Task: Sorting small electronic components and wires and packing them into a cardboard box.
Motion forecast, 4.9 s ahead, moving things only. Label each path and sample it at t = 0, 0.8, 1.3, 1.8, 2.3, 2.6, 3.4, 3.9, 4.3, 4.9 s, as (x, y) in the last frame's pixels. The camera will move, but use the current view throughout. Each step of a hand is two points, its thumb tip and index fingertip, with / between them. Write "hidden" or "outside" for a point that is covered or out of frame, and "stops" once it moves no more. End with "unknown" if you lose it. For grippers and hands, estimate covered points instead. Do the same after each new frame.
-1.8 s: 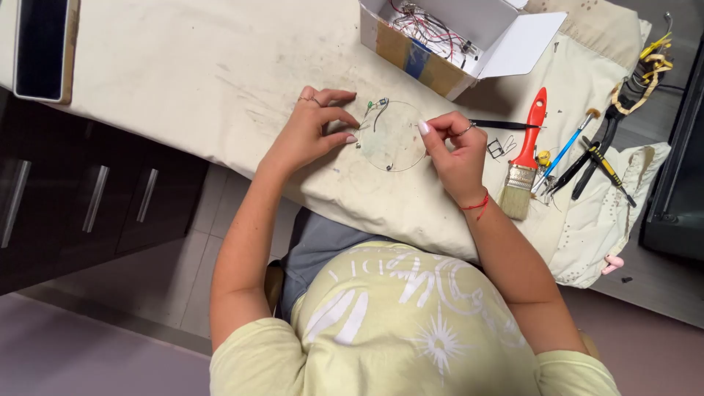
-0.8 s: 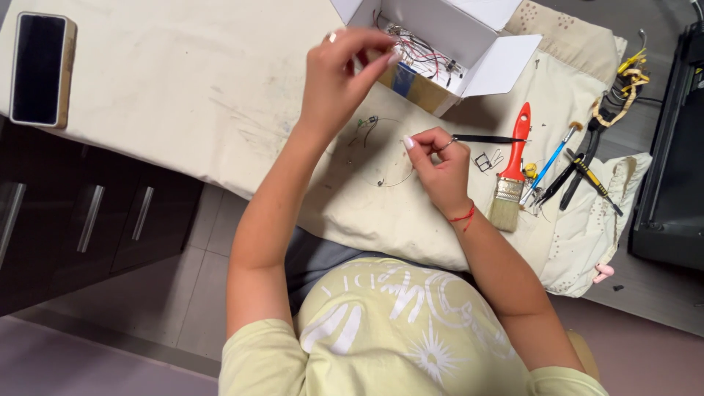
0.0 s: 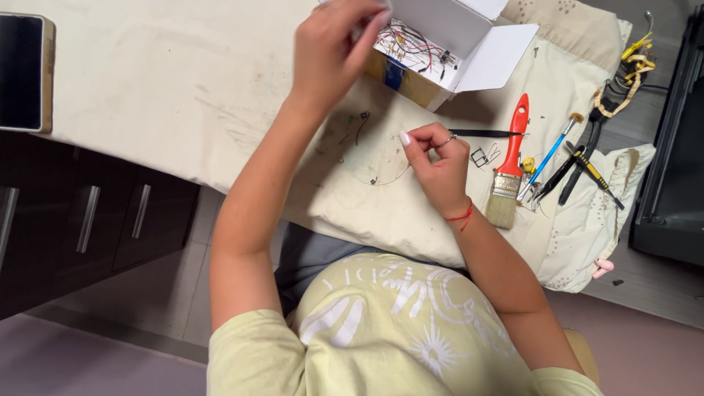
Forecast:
green LED: (352, 121) (352, 121) (347, 123) (336, 112) (394, 29) (397, 33) (403, 40) stops
small black push button: (373, 180) (373, 180) (373, 180) (373, 180) (373, 180) (373, 180) (373, 180) (373, 180) (372, 184) (379, 161)
left hand: (383, 15)/(384, 16) (348, 131)/(348, 123) (342, 129)/(344, 123) (335, 113)/(323, 110) (395, 29)/(382, 25) (413, 5)/(401, 10) (366, 65)/(366, 64) (326, 107)/(330, 106) (331, 112)/(335, 110) (369, 162)/(373, 158)
right hand: (406, 137)/(409, 146) (402, 139)/(406, 148) (403, 139)/(407, 148) (403, 139)/(407, 147) (400, 141)/(404, 149) (399, 140)/(405, 148) (408, 136)/(410, 144) (374, 176)/(373, 170) (374, 187)/(376, 183) (385, 161)/(384, 162)

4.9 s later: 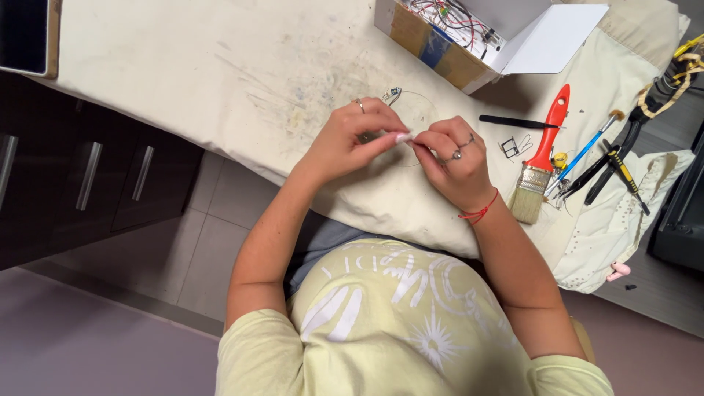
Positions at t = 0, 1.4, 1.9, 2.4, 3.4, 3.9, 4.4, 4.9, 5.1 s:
small black push button: (409, 137) (428, 119) (448, 75) outside hidden hidden hidden hidden hidden
small metal push button: (365, 136) (365, 136) (365, 136) (365, 136) (365, 136) (370, 117) (367, 108) (400, 119) (410, 121)
left hand: (402, 137)/(407, 134) (422, 120)/(424, 112) (446, 81)/(450, 67) outside (368, 118)/(369, 110) (372, 115)/(371, 113) (363, 114)/(364, 110) (394, 124)/(397, 121) (405, 128)/(408, 127)
right hand: (415, 139)/(415, 139) (435, 121)/(436, 121) (445, 121)/(458, 111) (448, 122)/(455, 117) (444, 117)/(446, 112) (442, 116)/(445, 111) (444, 115)/(447, 111) (405, 136)/(416, 113) (409, 134)/(419, 116)

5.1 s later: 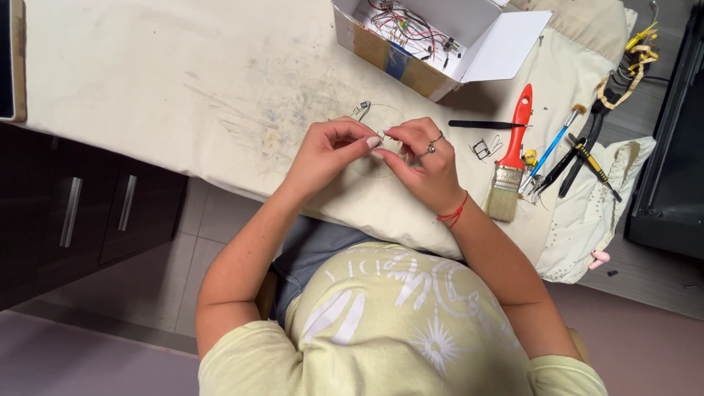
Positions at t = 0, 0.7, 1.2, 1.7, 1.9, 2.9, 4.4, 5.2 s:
small metal push button: (381, 136) (386, 145) (390, 153) (394, 153) (396, 157) (388, 174) outside hidden
left hand: (375, 144)/(378, 143) (381, 144)/(384, 139) (385, 158)/(396, 142) (392, 158)/(393, 148) (392, 160)/(396, 156) (389, 172)/(384, 176) outside (364, 137)/(367, 109)
right hand: (379, 149)/(387, 132) (384, 145)/(395, 143) (389, 153)/(397, 153) (393, 149)/(397, 152) (394, 153)/(398, 156) (386, 168)/(388, 173) (391, 128)/(393, 136) (416, 112)/(416, 122)

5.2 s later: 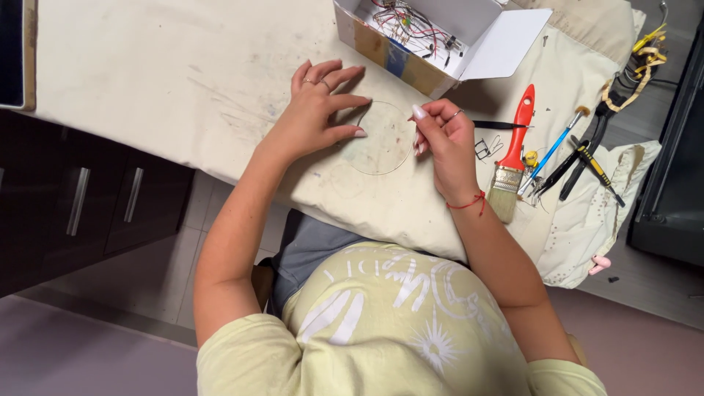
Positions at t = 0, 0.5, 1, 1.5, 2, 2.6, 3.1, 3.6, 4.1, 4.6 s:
short black wire: (362, 116) (362, 116) (360, 114) (354, 113) (370, 76) hidden hidden hidden hidden hidden
small component with bent wire leads: (357, 106) (357, 106) (357, 106) (357, 106) (357, 106) (357, 106) (354, 109) (357, 110) (355, 108) (370, 122)
clear glass disc: (376, 137) (376, 137) (376, 137) (376, 137) (376, 137) (376, 137) (381, 143) (385, 150) stops
left hand: (364, 134)/(368, 106) (365, 132)/(375, 99) (365, 135)/(363, 102) (362, 116)/(352, 100) (363, 62)/(352, 70) (367, 46)/(363, 51) (349, 114)/(347, 112) (354, 118)/(349, 97) (353, 114)/(353, 103) (368, 128)/(366, 118)

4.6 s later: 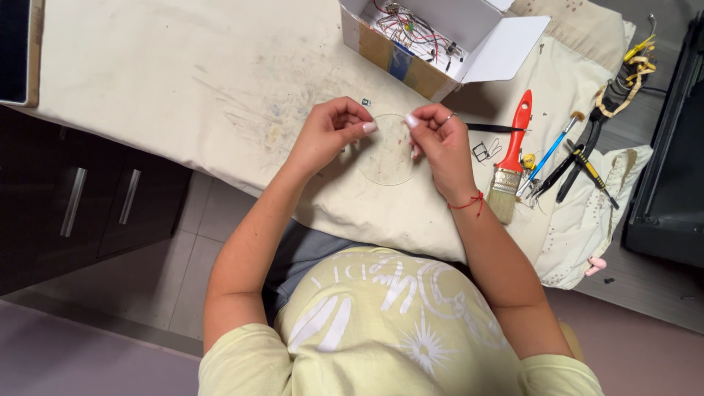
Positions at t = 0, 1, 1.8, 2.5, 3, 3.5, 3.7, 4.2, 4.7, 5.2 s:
small component with bent wire leads: (374, 123) (378, 150) (384, 143) (396, 137) (391, 144) (388, 139) (389, 135) (389, 137) (386, 142) (381, 144)
left hand: (372, 129)/(370, 119) (376, 148)/(362, 135) (379, 147)/(371, 131) (390, 145)/(391, 133) (387, 155)/(389, 151) (385, 151)/(389, 140) (383, 139)/(381, 136) (383, 140)/(379, 143) (383, 146)/(377, 149) (374, 152)/(368, 152)
right hand: (412, 120)/(411, 119) (378, 154)/(383, 147) (394, 137)/(395, 141) (401, 134)/(401, 131) (395, 135)/(396, 140) (394, 132)/(395, 137) (396, 130)/(395, 137) (395, 131)/(394, 136) (391, 137)/(390, 141) (388, 142)/(386, 149)

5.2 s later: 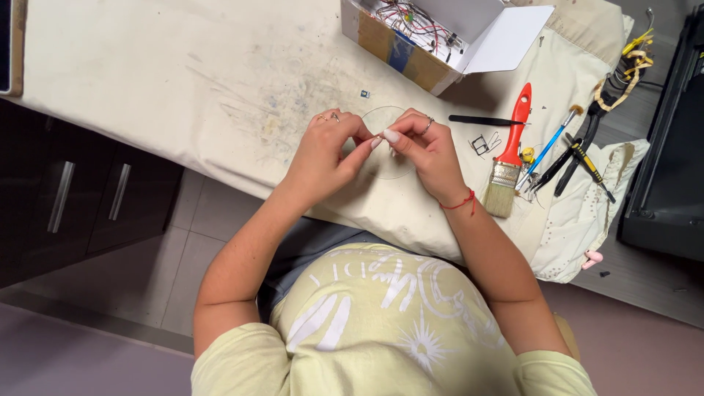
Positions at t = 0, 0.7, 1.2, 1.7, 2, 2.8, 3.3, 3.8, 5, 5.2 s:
left hand: (373, 143)/(367, 144) (380, 148)/(373, 151) (383, 148)/(385, 136) (387, 147)/(390, 134) (386, 147)/(390, 131) (384, 148)/(389, 137) (378, 149)/(387, 141) (376, 121)/(374, 100) (385, 138)/(384, 115) (386, 147)/(383, 119)
right hand: (387, 133)/(385, 140) (391, 130)/(391, 137) (391, 131)/(390, 132) (394, 127)/(396, 126) (395, 125)/(397, 125) (395, 126)/(396, 129) (396, 127)/(395, 131) (395, 124)/(395, 124) (394, 134)/(389, 131) (393, 139)/(388, 136)

